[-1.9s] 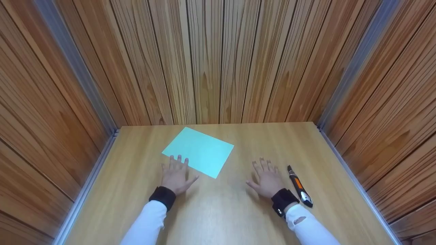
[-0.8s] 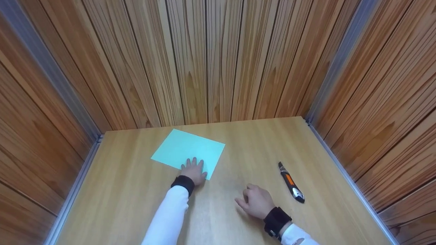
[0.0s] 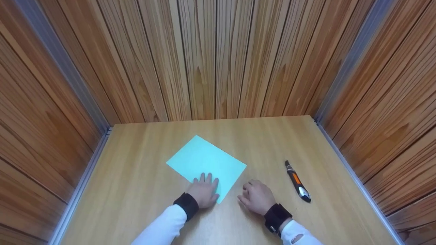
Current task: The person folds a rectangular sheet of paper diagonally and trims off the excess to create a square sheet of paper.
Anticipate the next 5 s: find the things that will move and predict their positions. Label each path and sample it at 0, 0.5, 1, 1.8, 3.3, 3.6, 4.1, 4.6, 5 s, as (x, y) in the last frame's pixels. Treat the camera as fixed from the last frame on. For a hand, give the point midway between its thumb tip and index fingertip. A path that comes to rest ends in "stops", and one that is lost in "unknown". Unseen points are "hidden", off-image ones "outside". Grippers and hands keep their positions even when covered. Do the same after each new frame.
light green sheet of paper: (206, 166) (213, 179) (219, 187) (219, 188) (213, 177) (214, 177) stops
left hand: (221, 187) (230, 202) (219, 196) (218, 197) (209, 196) (210, 179) (223, 178) stops
right hand: (245, 195) (234, 192) (235, 201) (236, 206) (250, 180) (248, 178) (246, 176) (246, 176) (254, 179)

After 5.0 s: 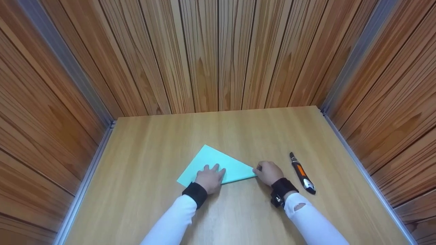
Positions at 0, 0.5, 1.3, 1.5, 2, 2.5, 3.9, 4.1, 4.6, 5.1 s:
left hand: (227, 174) (227, 173) (228, 173) (228, 174) (228, 175) (229, 175) (227, 182) (227, 187) (227, 191) (231, 190)
right hand: (258, 172) (260, 170) (261, 172) (263, 173) (263, 172) (236, 167) (232, 175) stops

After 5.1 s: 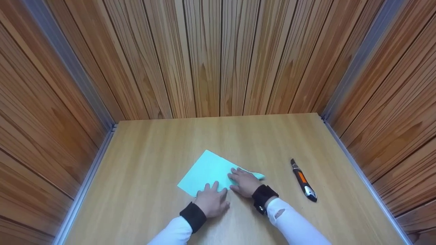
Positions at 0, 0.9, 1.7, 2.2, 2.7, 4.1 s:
left hand: (231, 196) (235, 196) (237, 197) (223, 203) (223, 205) (222, 182)
right hand: (233, 181) (240, 192) (252, 190) (253, 189) (256, 189) (252, 203)

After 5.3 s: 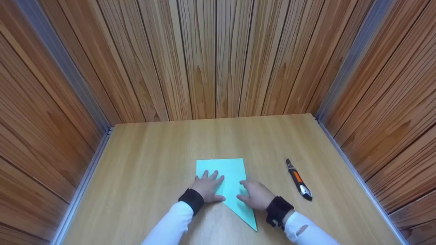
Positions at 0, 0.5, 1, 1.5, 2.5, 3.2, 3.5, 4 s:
light green sheet of paper: (229, 184) (228, 184) (228, 183) (227, 183) (226, 182) (229, 180) (231, 176) (233, 176)
right hand: (241, 191) (238, 176) (235, 175) (235, 175) (237, 168) (241, 177) (245, 173) (247, 168)

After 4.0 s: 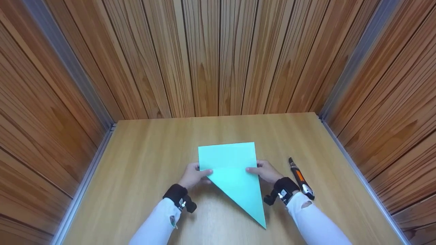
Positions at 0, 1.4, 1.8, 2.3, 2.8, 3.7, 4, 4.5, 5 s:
light green sheet of paper: (235, 174) (239, 189) (238, 188) (238, 189) (238, 191) (240, 193) (239, 193) (237, 192) (235, 193)
left hand: (215, 169) (212, 169) (214, 168) (217, 176) (228, 175) (234, 175) (230, 175) (223, 175) (218, 175)
right hand: (249, 167) (253, 167) (248, 171) (249, 176) (247, 177) (237, 178) stops

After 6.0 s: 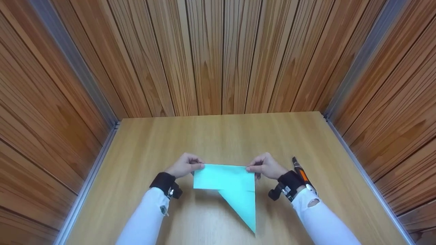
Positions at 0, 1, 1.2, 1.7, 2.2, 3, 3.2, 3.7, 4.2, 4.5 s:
light green sheet of paper: (232, 187) (233, 189) (232, 190) (234, 174) (238, 168) (238, 170) (238, 171) (239, 170) (235, 167) (233, 166)
black and orange utility knife: (305, 178) (305, 178) (305, 178) (305, 178) (305, 178) (305, 178) (305, 178) (305, 178) (295, 176) (285, 175)
left hand: (208, 166) (211, 161) (212, 158) (213, 162) (232, 187) (231, 189) (231, 189) (231, 188) stops
right hand: (249, 171) (246, 180) (244, 183) (250, 171) (252, 168) (269, 166) (289, 168) (304, 181) (296, 177) (286, 176)

